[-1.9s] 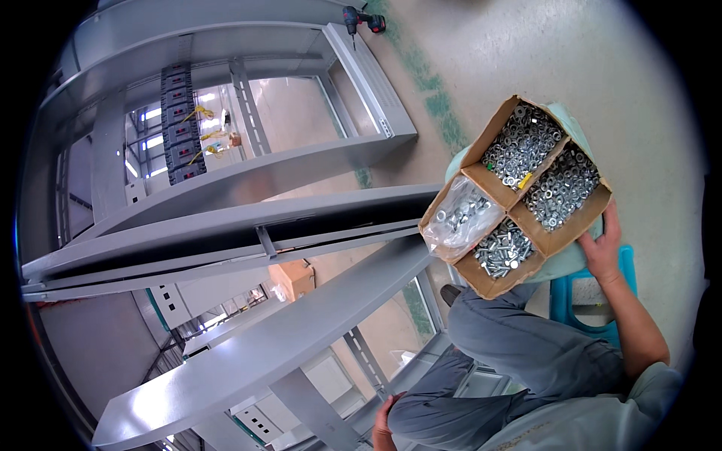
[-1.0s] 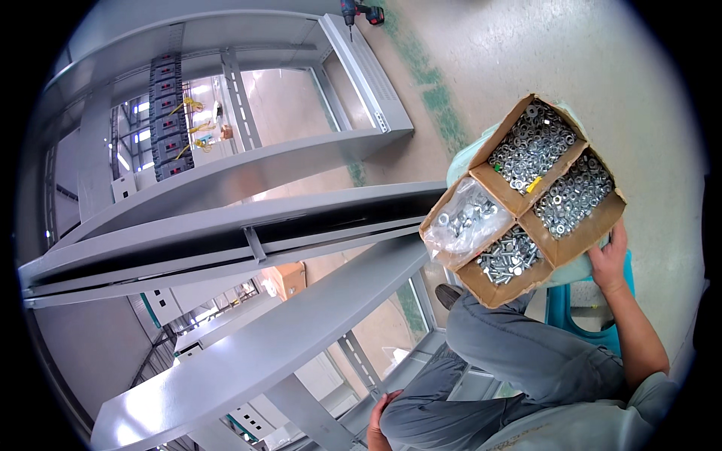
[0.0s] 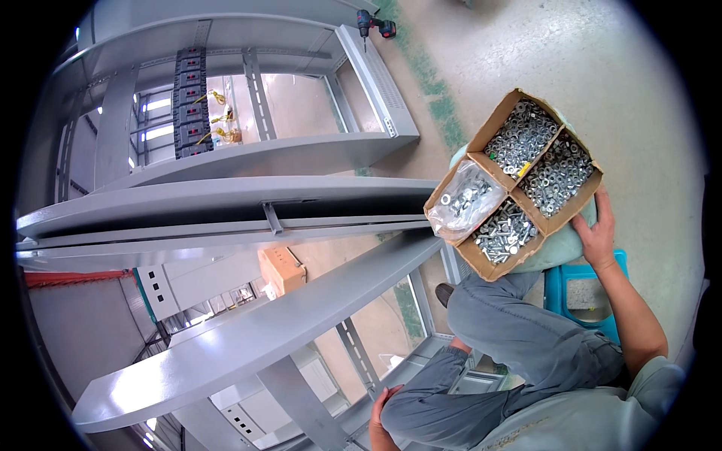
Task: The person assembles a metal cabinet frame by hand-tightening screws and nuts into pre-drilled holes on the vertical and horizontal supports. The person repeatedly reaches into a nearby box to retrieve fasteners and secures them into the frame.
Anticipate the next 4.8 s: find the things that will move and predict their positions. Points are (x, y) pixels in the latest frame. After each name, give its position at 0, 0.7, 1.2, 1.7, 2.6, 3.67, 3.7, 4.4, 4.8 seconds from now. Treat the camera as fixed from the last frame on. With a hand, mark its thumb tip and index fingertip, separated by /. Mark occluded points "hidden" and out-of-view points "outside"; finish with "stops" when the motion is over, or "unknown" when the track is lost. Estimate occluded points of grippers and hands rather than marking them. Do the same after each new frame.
left hand: (386, 389)/(402, 388) (385, 388)/(402, 387) (385, 388)/(401, 387) (378, 384)/(393, 382) (342, 309)/(329, 302) (334, 288)/(333, 285) (329, 287)/(331, 285) (297, 304)/(305, 304) (302, 301)/(309, 304)
right hand: (576, 214)/(592, 176) (576, 213)/(592, 176) (577, 214)/(593, 175) (572, 207)/(591, 170) (506, 155)/(503, 145) (520, 109)/(515, 99) (521, 109)/(517, 98) (521, 104)/(522, 90) (521, 103)/(523, 89)

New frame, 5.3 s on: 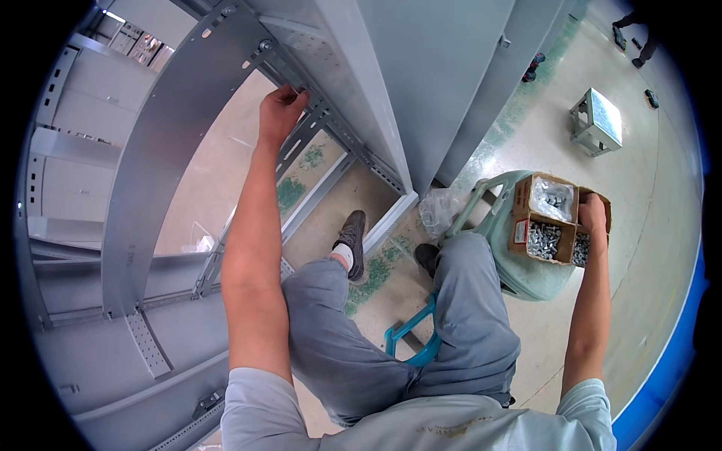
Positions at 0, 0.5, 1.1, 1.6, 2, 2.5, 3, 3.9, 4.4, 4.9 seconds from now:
left hand: (308, 93)/(302, 99) (310, 112)/(312, 112) (307, 113)/(309, 113) (307, 114)/(311, 113) (308, 113)/(309, 115) (313, 114)/(313, 117) (320, 113)/(323, 110) (314, 113)/(317, 111) stops
right hand: (579, 202)/(582, 199) (573, 205)/(574, 200) (540, 195)/(544, 193) (545, 197)/(543, 192) (543, 201)/(545, 196) (543, 203)/(543, 198) (548, 196)/(550, 193) (584, 191)/(578, 184) (552, 202)/(553, 195) (553, 202)/(549, 193)

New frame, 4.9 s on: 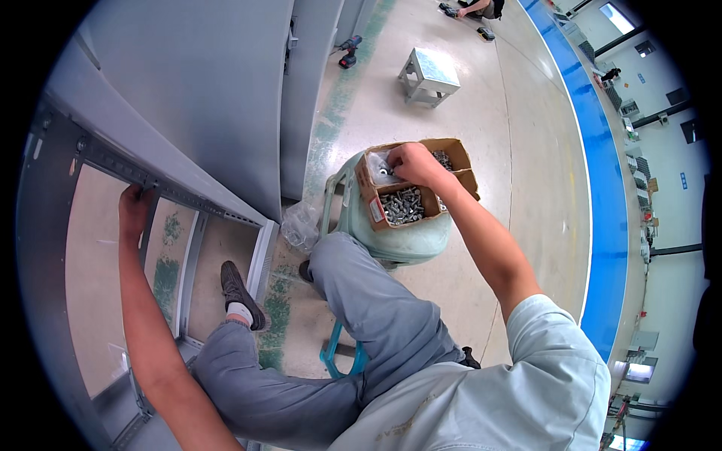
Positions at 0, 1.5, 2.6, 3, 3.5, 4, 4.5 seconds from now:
silver flat washer: hidden hidden (180, 182) (169, 178) (169, 182) (165, 188) hidden
right hand: (397, 170)/(390, 164) (429, 160)/(427, 155) (180, 179)/(180, 180) (169, 178)/(171, 176) (168, 182)/(169, 182) (168, 186)/(167, 186) (158, 188)/(161, 189)

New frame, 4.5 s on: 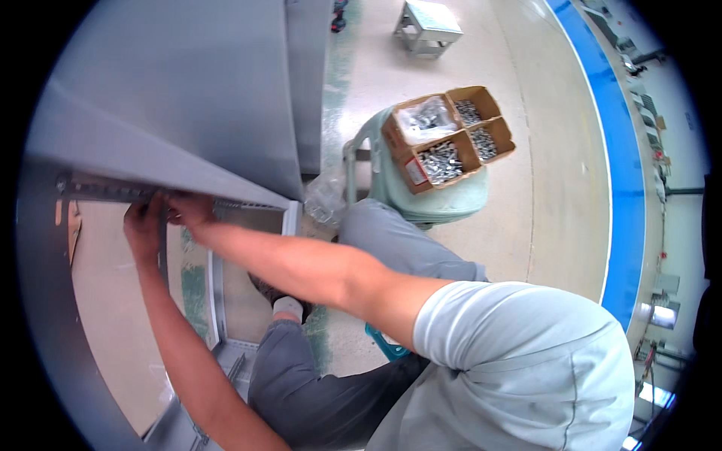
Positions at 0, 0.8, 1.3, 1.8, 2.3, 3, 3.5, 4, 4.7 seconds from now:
small silver nut: hidden hidden hidden hidden (395, 208) (175, 183) (173, 191) (176, 184) (180, 186)
right hand: (167, 193)/(171, 193) (422, 173)/(421, 165) (475, 154)/(472, 150) (475, 150)/(477, 145) (400, 202)/(388, 196) (180, 181)/(176, 176) (174, 191)/(172, 185) (175, 188)/(176, 179) (180, 199)/(180, 198)

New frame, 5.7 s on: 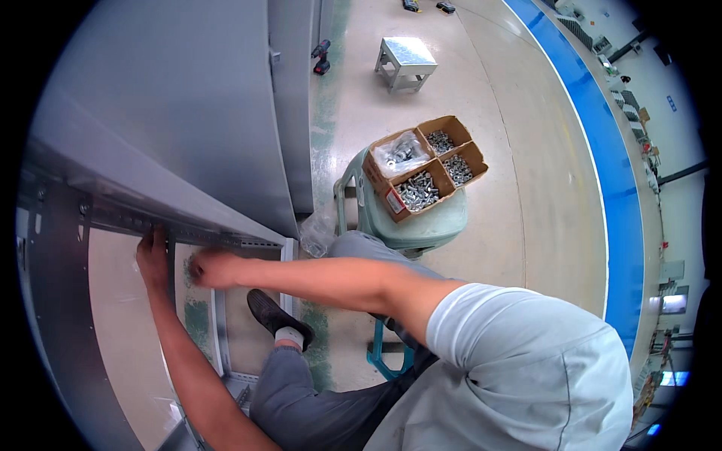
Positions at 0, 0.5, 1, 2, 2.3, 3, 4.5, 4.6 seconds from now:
left hand: (158, 224)/(161, 230) (159, 245)/(146, 239) (317, 344)/(302, 335) (269, 381)/(255, 371) (275, 378)/(261, 369) (280, 378)/(266, 369) (287, 383)/(273, 373) (288, 380)/(273, 371)
right hand: (199, 280)/(203, 276) (421, 182)/(419, 179) (409, 177)/(406, 175) (389, 160)/(386, 152) (394, 158)/(388, 152) (398, 151)/(386, 146) (406, 130)/(403, 123) (409, 130)/(405, 122)

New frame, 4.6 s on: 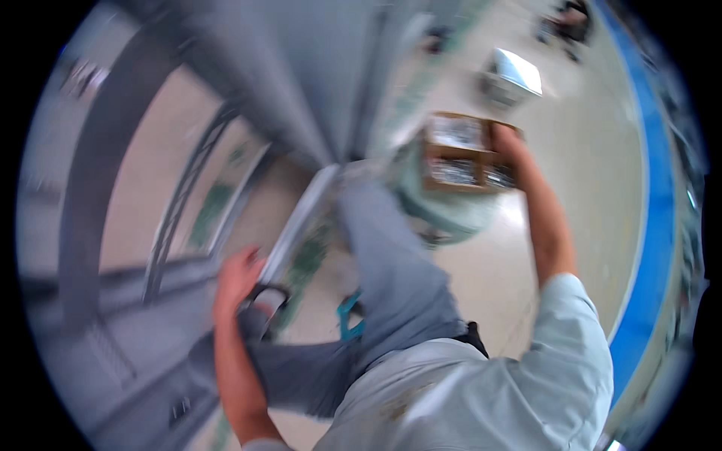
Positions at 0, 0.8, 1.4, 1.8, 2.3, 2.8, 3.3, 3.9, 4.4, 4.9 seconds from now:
silver washer and nut set: hidden (298, 209) (189, 272) (177, 285) (173, 280) (163, 286) stops
left hand: (261, 262)/(255, 249) (256, 235)/(269, 226) (185, 279)/(190, 272) (177, 288)/(180, 286) (170, 287)/(173, 287) (162, 289)/(164, 291) (162, 285)/(163, 287) (162, 291)/(164, 289) stops
right hand: (487, 132)/(487, 125) (319, 202)/(316, 197) (192, 273)/(191, 269) (180, 285)/(173, 283) (145, 280)/(142, 269) (151, 293)/(159, 278) (150, 293)/(159, 279) (157, 285)/(156, 278) stops

